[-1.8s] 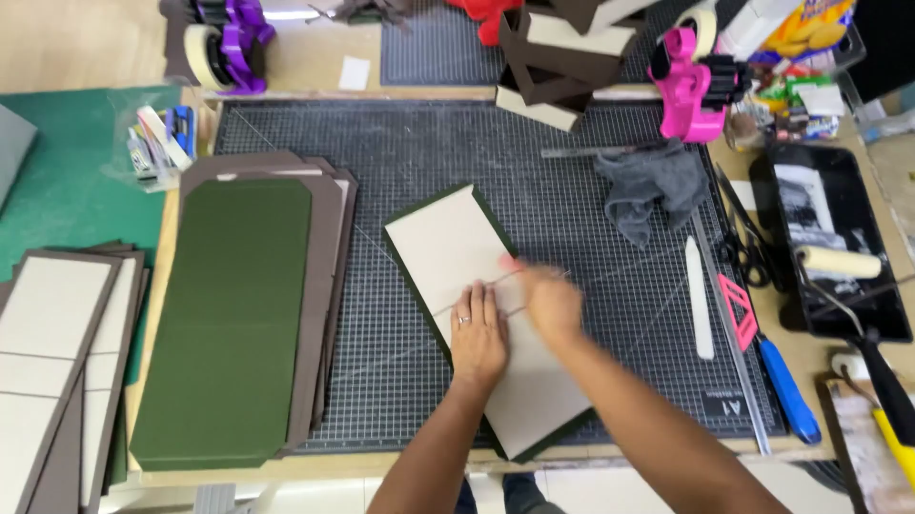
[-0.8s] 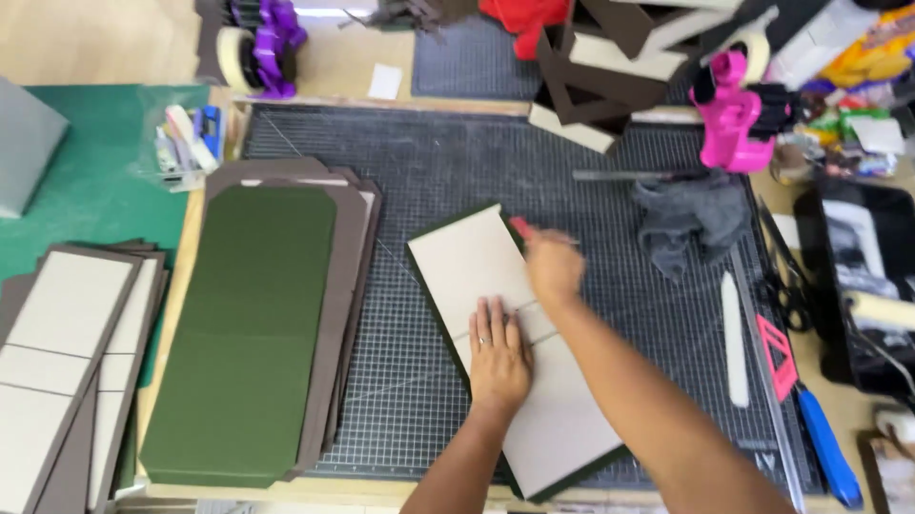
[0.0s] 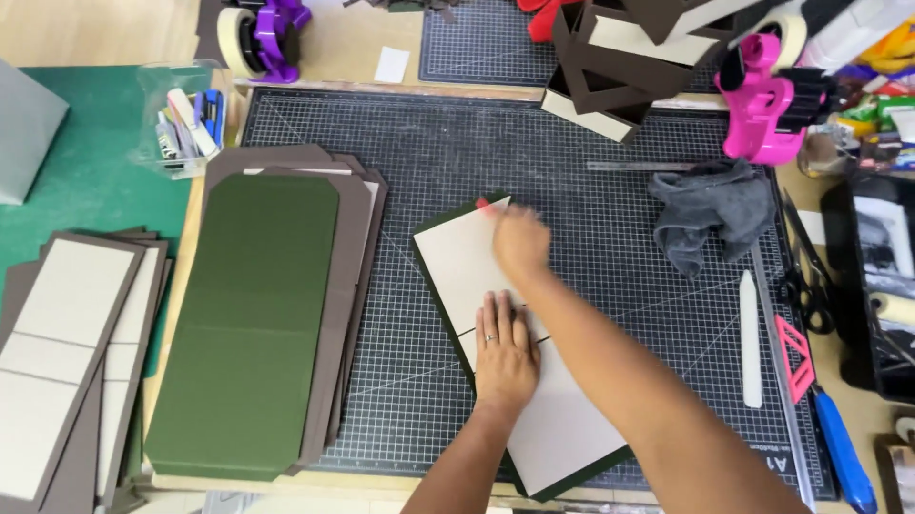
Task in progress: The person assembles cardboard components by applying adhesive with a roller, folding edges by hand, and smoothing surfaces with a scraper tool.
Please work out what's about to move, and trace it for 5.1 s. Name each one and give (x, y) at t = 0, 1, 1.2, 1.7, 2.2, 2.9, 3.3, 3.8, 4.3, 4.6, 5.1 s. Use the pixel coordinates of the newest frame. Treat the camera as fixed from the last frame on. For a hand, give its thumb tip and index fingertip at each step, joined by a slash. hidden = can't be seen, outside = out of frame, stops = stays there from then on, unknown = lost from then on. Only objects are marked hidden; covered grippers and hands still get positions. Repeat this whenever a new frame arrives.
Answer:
red plastic scraper: (486, 207) (557, 362) (585, 369) (601, 391) (625, 408) (571, 321) (571, 327) (583, 346) (618, 428) (600, 365) (553, 288)
right hand: (505, 216)/(511, 220) (573, 383)/(573, 377) (604, 398)/(596, 385) (627, 420)/(633, 406) (647, 412)/(622, 400) (593, 319)/(572, 313) (590, 322)/(573, 317) (605, 347)/(585, 340) (642, 431)/(614, 418) (624, 366)/(603, 364) (574, 285)/(554, 281)

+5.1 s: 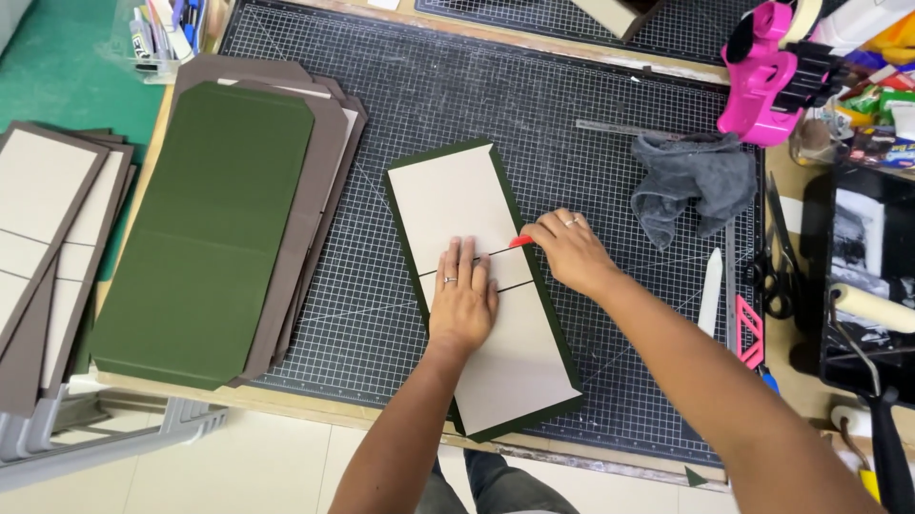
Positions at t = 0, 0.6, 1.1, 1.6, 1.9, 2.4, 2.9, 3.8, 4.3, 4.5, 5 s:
green-edged cream cardboard panel: (482, 283) (483, 282) (483, 284) (484, 282) (483, 282) (481, 284) (482, 284) (481, 285) (484, 291) (489, 287) (506, 241)
red plastic scraper: (522, 241) (518, 240) (494, 159) (516, 243) (479, 140) (532, 302) (548, 300) (558, 401) (647, 307) (674, 324) (674, 324)
left hand: (496, 283)/(486, 258) (496, 283)/(486, 258) (496, 283)/(487, 257) (496, 283)/(487, 258) (495, 283)/(486, 256) (495, 283)/(486, 257) (495, 283)/(485, 256) (496, 285)/(485, 259) (427, 285)/(387, 270) (433, 278)/(418, 265) (482, 189)/(477, 164)
right hand: (543, 239)/(524, 234) (539, 241)/(522, 236) (518, 168)/(499, 154) (546, 242)/(520, 245) (505, 146)/(486, 134) (556, 311)/(534, 296) (566, 303)/(553, 293) (587, 416)/(563, 398) (625, 304)/(639, 283) (521, 337)/(542, 290) (586, 323)/(605, 271)

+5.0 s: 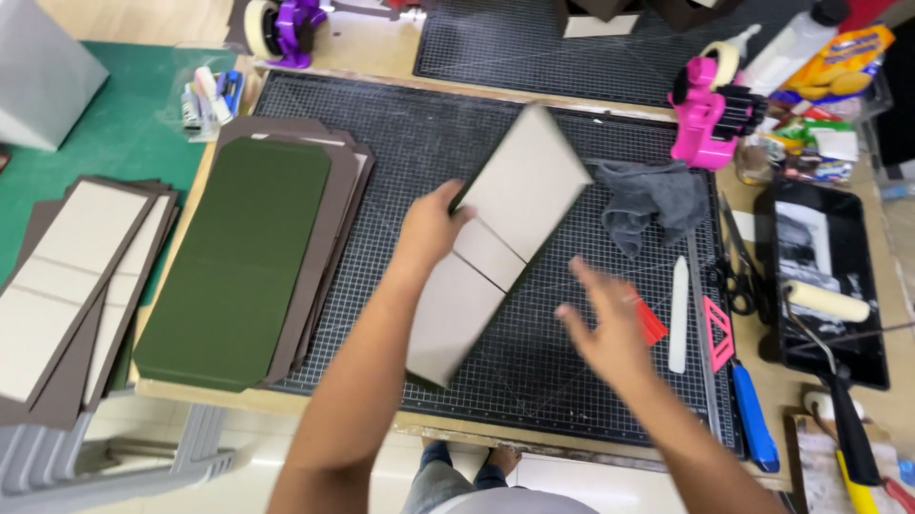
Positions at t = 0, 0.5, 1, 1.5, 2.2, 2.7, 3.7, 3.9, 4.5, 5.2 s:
green-edged cream cardboard panel: (493, 250) (568, 266) (531, 279) (532, 278) (523, 282) (524, 288) (491, 311) (492, 295) (508, 288) (592, 292)
red plastic scraper: (645, 317) (645, 317) (645, 317) (627, 294) (608, 170) (507, 304) (504, 315) (425, 415) (634, 327) (648, 365)
left hand: (470, 207)/(466, 188) (582, 284)/(597, 286) (544, 248)/(539, 228) (562, 253)/(554, 245) (562, 254)/(550, 244) (504, 334)/(506, 333) (457, 462)/(453, 418) (445, 427)/(451, 404) (483, 407)/(474, 355) (585, 396)/(601, 333)
right hand: (561, 309)/(572, 263) (589, 376)/(608, 318) (576, 309)/(599, 289) (629, 312)/(639, 287) (618, 189)/(614, 147) (522, 331)/(519, 281) (513, 340)/(515, 287) (448, 437)/(431, 385) (636, 340)/(654, 305) (630, 364)/(640, 311)

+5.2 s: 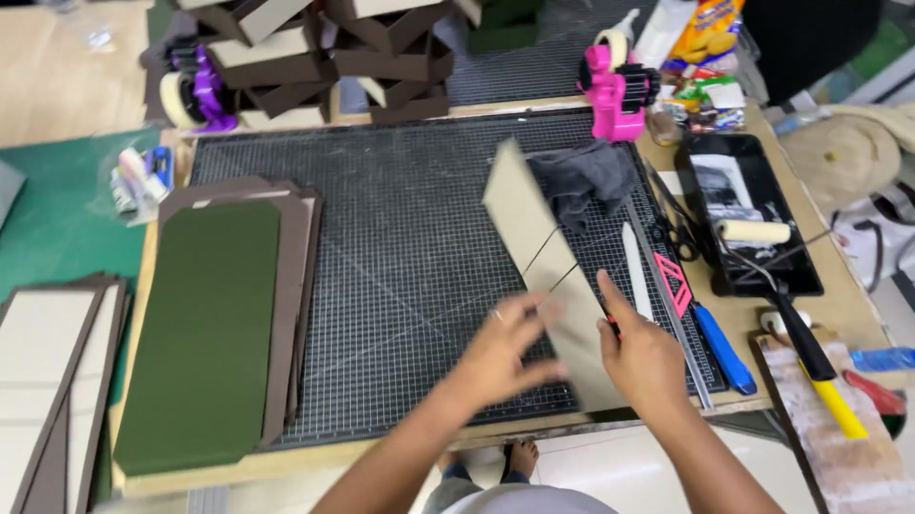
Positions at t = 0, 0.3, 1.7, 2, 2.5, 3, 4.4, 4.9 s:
green-edged cream cardboard panel: (552, 271) (534, 299) (544, 271) (531, 259) (526, 276) stops
green cover sheet with cut corners: (204, 333) (204, 333) (204, 333) (204, 333) (212, 336) (224, 329) (249, 328) (254, 324)
bunch of brown cover sheets: (292, 314) (292, 314) (292, 314) (292, 314) (292, 314) (307, 306) (304, 258) (313, 265)
left hand: (570, 367)/(568, 306) (538, 277)/(540, 261) (559, 208)/(562, 183) (440, 248)/(429, 224) (185, 413)/(114, 415) (198, 405)/(136, 405) (225, 376)/(183, 390) (211, 372)/(205, 382)
right hand: (603, 328)/(598, 278) (633, 356)/(606, 322) (576, 322)/(598, 278) (570, 295)/(596, 253) (513, 301)/(530, 261) (289, 368)/(322, 332) (282, 338)/(314, 330) (279, 322)/(301, 333)

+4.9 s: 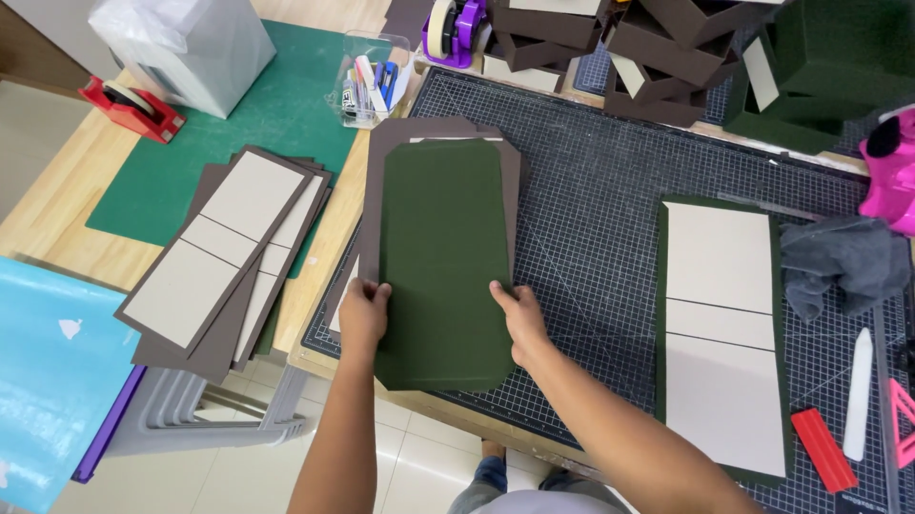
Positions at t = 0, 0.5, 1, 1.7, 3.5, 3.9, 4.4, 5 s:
green cover sheet with cut corners: (442, 261) (443, 266) (420, 264) (478, 257) (440, 252) (444, 256) (439, 250) (578, 222)
bunch of brown cover sheets: (508, 228) (508, 243) (512, 271) (534, 228) hidden (898, 51) (857, 70) hidden
left hand: (389, 287)/(379, 293) (373, 290)/(376, 295) (348, 291)/(347, 294) (406, 293)/(404, 294) (379, 288)/(351, 284) (381, 292)/(352, 288) (372, 287)/(341, 273) (677, 356)/(672, 324)
right hand: (488, 276)/(497, 293) (499, 288)/(501, 296) (537, 285)/(543, 289) (524, 283)/(541, 282) unknown

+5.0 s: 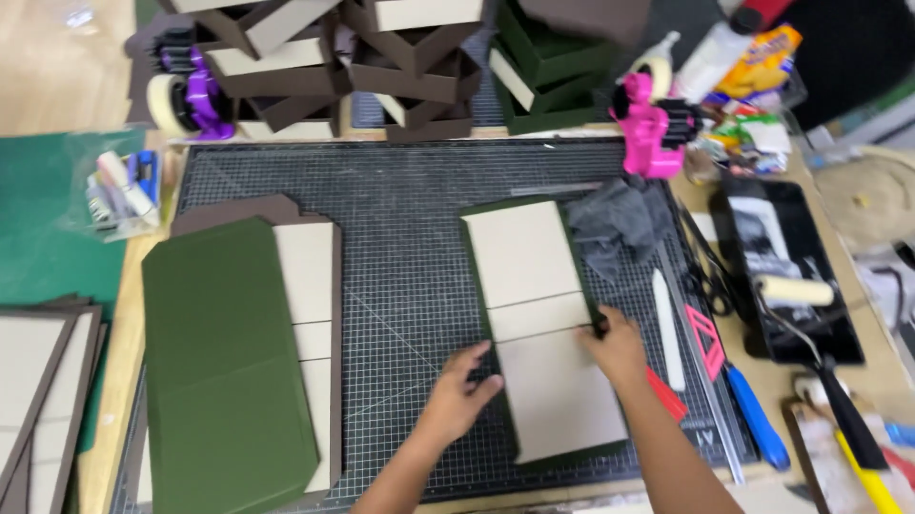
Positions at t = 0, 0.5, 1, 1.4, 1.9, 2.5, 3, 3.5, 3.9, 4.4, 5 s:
green-edged cream cardboard panel: (545, 328) (546, 330) (540, 325) (551, 342) (555, 350) (552, 349) (554, 351) (563, 340) stops
black-handled glue roller: (816, 354) (816, 354) (816, 354) (816, 354) (828, 349) (834, 290) (857, 308) (706, 506) outside outside outside
left hand: (494, 378)/(485, 343) (525, 363)/(509, 334) (563, 287)/(551, 275) (580, 323)/(561, 300) (576, 337)/(557, 315) (569, 343)/(556, 316) (576, 339)/(550, 323) (602, 290)/(573, 308) (592, 284)/(576, 312) (590, 284)/(575, 314) (588, 284)/(566, 311)
right hand: (579, 330)/(599, 305) (569, 327)/(584, 307) (576, 356)/(581, 351) (594, 376)/(603, 393) (826, 387)/(833, 356) (817, 315)/(814, 290) (856, 371)/(857, 326) outside outside outside outside

